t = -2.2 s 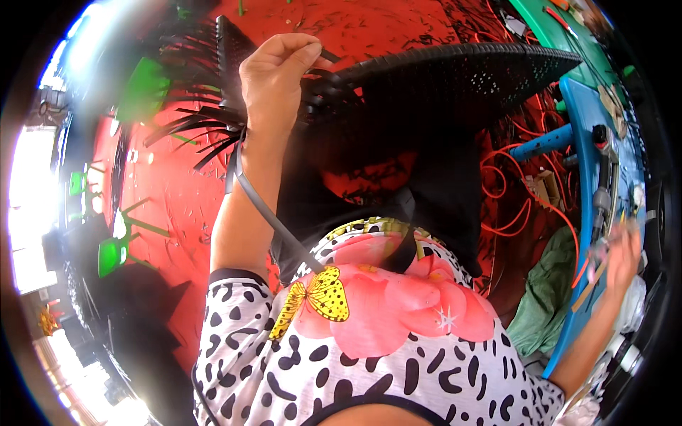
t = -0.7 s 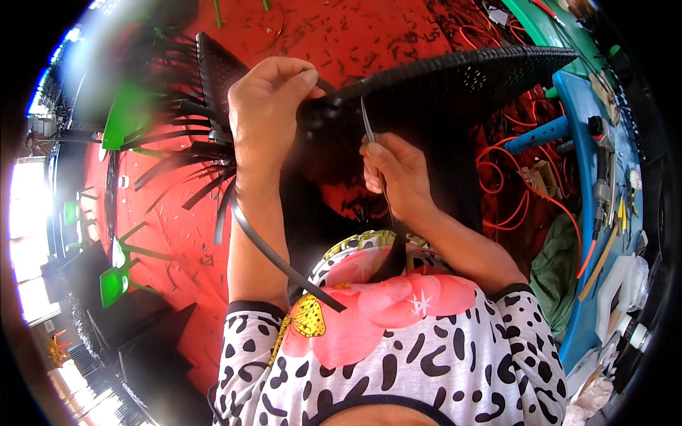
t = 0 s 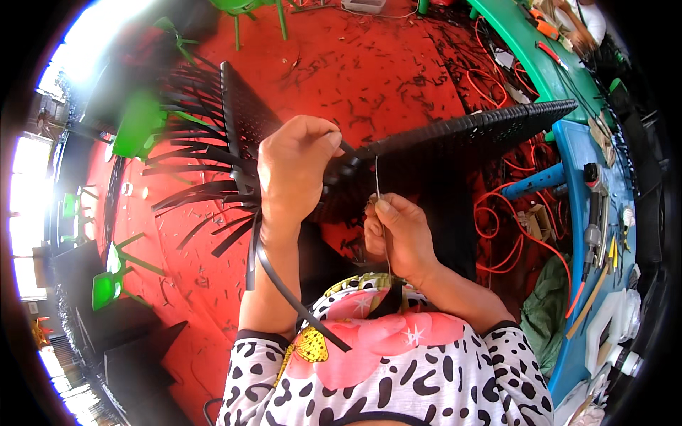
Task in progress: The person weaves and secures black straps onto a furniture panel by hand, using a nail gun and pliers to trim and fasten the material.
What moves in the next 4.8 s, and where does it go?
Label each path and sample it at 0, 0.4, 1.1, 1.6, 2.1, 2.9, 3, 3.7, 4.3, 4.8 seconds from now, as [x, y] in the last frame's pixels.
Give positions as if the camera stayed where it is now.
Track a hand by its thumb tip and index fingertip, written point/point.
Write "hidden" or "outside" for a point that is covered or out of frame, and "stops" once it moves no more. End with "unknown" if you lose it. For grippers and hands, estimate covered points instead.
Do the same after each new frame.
black woven furniture panel: [405, 165] [411, 161] [409, 162] [409, 161] [409, 161] [343, 176] [343, 175] [394, 166] [414, 163] [415, 164]
flat metal weaving blade: [382, 218] [384, 233] [476, 235] [578, 259] hidden hidden hidden hidden hidden hidden
black plastic weaving strap: [347, 148] [346, 148] [354, 139] [332, 120] [332, 120] [401, 118] [400, 117] [404, 104] [391, 109] [381, 113]
left hand: [333, 133]/[333, 129] [334, 132]/[335, 130] [345, 132]/[345, 126] [403, 228]/[408, 229] [378, 232]/[384, 223] [422, 181]/[406, 180] [421, 178]/[407, 177] [380, 158]/[354, 145] [389, 156]/[363, 153] [381, 159]/[363, 154]
right hand: [377, 199]/[372, 212] [374, 188]/[379, 205] [482, 208]/[479, 215] [588, 235]/[583, 245] [609, 233]/[614, 227] [384, 133]/[384, 131] [386, 132]/[385, 131] [393, 114]/[399, 143] [357, 78]/[370, 99] [345, 101]/[364, 110]

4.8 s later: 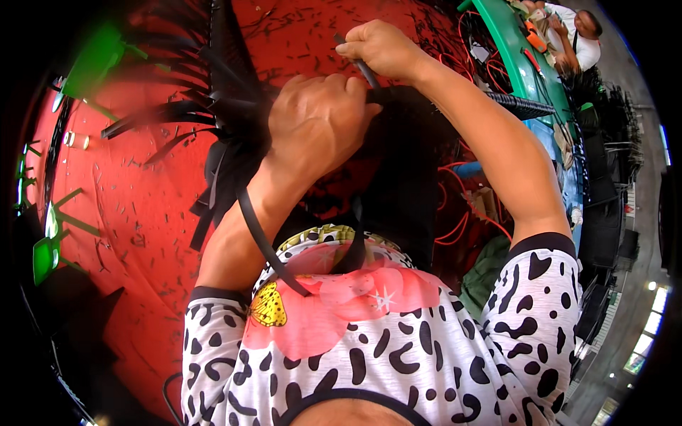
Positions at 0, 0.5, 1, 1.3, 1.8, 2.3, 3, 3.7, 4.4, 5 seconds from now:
black woven furniture panel: [396, 117] [391, 116] [394, 115] [391, 116] [388, 116] [374, 126] [373, 125] [389, 118] [435, 93] [389, 109]
black plastic weaving strap: [362, 67] [350, 58] [350, 64] [348, 58] [349, 70] [357, 85] [353, 74] [350, 65] hidden hidden
left hand: [368, 104]/[352, 94] [349, 94]/[373, 78] [344, 92]/[364, 77] [339, 96]/[362, 73] [346, 105]/[365, 83] [339, 99]/[360, 74] [344, 99]/[345, 77] [353, 100]/[351, 79] [342, 83]/[346, 67] [329, 87]/[331, 68]
right hand: [335, 45]/[352, 58] [342, 56]/[338, 38] [364, 60]/[346, 55] [362, 53]/[345, 51] [357, 74]/[336, 70] [376, 102]/[369, 72] [383, 89]/[389, 91] [351, 68]/[349, 72] [365, 54]/[363, 43] [538, 183]/[542, 180]

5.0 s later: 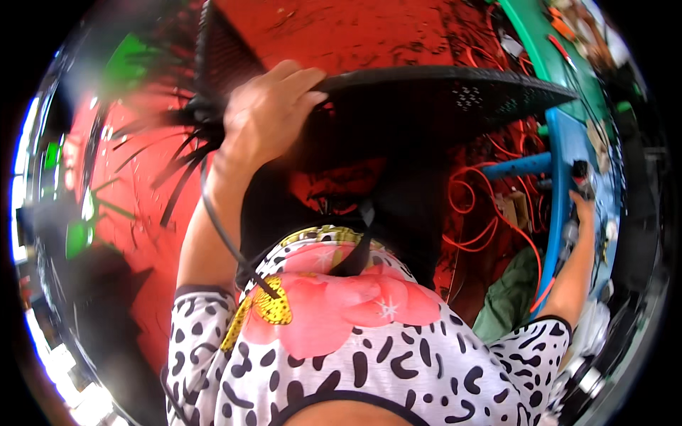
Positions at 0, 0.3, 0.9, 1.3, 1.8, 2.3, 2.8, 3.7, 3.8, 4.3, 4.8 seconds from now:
black woven furniture panel: [384, 106] [362, 110] [387, 124] [371, 134] [384, 132] [385, 136] [409, 125] [395, 94] [395, 95] [402, 97] [380, 109]
gray pneumatic nail gun: [579, 197] [585, 191] [492, 143] [442, 149] [460, 136] [467, 156] [573, 202] [588, 195] stops
yellow-handled pliers: [591, 252] [591, 252] [591, 252] [591, 252] [591, 252] [591, 252] [591, 252] [591, 252] [591, 252] [606, 244] [485, 86]
left hand: [312, 89]/[312, 69] [320, 88]/[316, 68] [350, 98]/[346, 84] [352, 96]/[351, 81] [369, 103]/[366, 84] [364, 105]/[346, 80] [333, 91]/[316, 56] [238, 93]/[241, 58] [235, 91]/[236, 56] [242, 102]/[243, 55] [276, 86]/[279, 28]
right hand: [571, 190]/[576, 186] [573, 191]/[577, 197] [494, 187]/[493, 176] [447, 193]/[450, 189] [473, 166]/[460, 147] [480, 180]/[480, 185] [567, 185]/[573, 183] [585, 270]/[588, 278] [581, 272]/[586, 279] [596, 240]/[597, 243] [476, 139]/[481, 106]

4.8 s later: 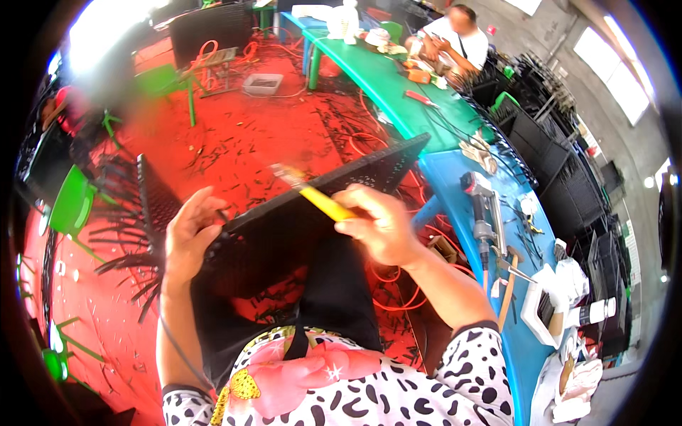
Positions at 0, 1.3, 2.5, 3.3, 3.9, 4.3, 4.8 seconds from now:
black woven furniture panel: [282, 229] [251, 236] [257, 233] [257, 233] [256, 244] [306, 212] [261, 242]
yellow-handled pliers: [317, 198] [265, 209] [313, 189] [490, 274] stops
black plastic weaving strap: hidden hidden hidden hidden [234, 211] [252, 193] [244, 193]
left hand: [216, 228]/[211, 185] [217, 220]/[218, 185] [216, 211]/[217, 184] [194, 197]/[204, 181] [190, 209]/[178, 177] [265, 249]/[263, 244] [233, 219]/[228, 216]
right hand: [339, 225]/[336, 204] [311, 209]/[300, 171] [353, 196]/[351, 169] [413, 200]/[418, 178] [245, 224]/[240, 206] [243, 212]/[248, 205] [236, 201]/[244, 215]

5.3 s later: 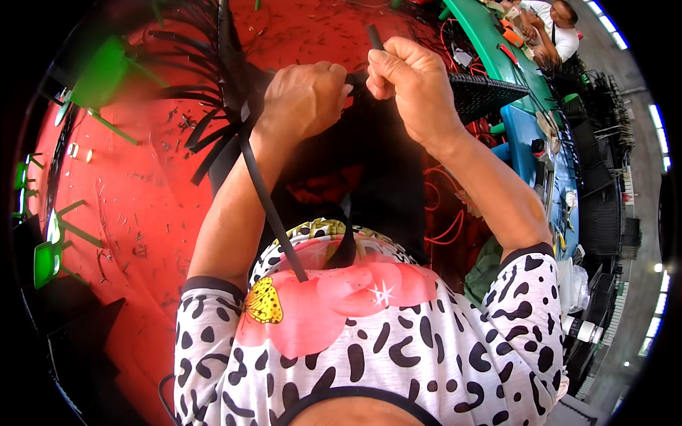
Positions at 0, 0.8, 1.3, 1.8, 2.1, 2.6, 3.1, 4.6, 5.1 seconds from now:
black woven furniture panel: [378, 112] [372, 101] [373, 100] [371, 105] [369, 105] [371, 99] [351, 117] [363, 104] [385, 103]
black plastic weaving strap: [376, 45] [340, 64] [314, 62] [337, 65] [332, 62] [336, 69] hidden [339, 63] hidden
left hand: [342, 86]/[334, 77] [344, 95]/[337, 80] [340, 86]/[353, 73] [328, 86]/[344, 69] [322, 88]/[340, 71] [321, 87]/[345, 70] [325, 85]/[343, 70] [337, 88]/[331, 75] [331, 88]/[335, 71]
right hand: [371, 46]/[377, 72] [319, 44]/[334, 53] [320, 67]/[333, 70] [336, 66]/[326, 65] [338, 57]/[323, 56] [335, 77]/[320, 77] [354, 98]/[351, 73] [334, 55]/[335, 52] [327, 65]/[329, 64]

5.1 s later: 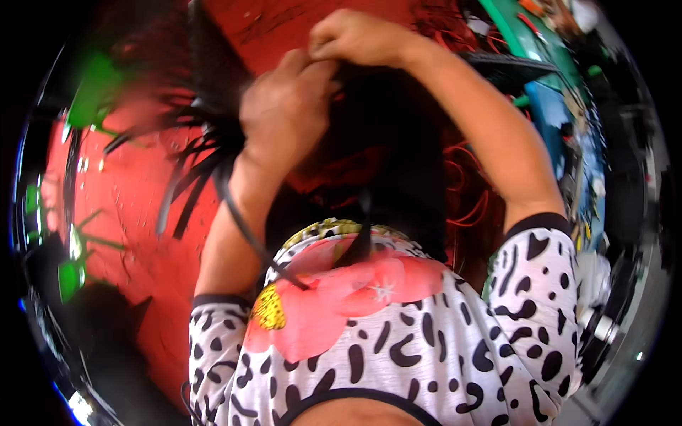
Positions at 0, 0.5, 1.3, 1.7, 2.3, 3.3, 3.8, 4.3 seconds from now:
black woven furniture panel: [378, 96] [397, 97] [354, 98] [363, 104] [356, 108] [370, 102] [377, 99] [360, 78]
gray pneumatic nail gun: [564, 140] [564, 140] [571, 147] [391, 116] [328, 134] [476, 121] [554, 142] [554, 140]
left hand: [316, 85]/[317, 65] [298, 80]/[302, 66] [295, 89]/[303, 68] [315, 89]/[321, 71] [325, 89]/[333, 74] [320, 83]/[312, 42] [274, 84]/[269, 50] [219, 84]/[216, 43]
right hand: [311, 56]/[314, 54] [529, 106]/[545, 102] [563, 153]/[563, 150] [489, 161]/[486, 145] [446, 177]/[443, 164] [500, 156]/[493, 138] [542, 137]/[564, 131] [572, 158]/[581, 151]

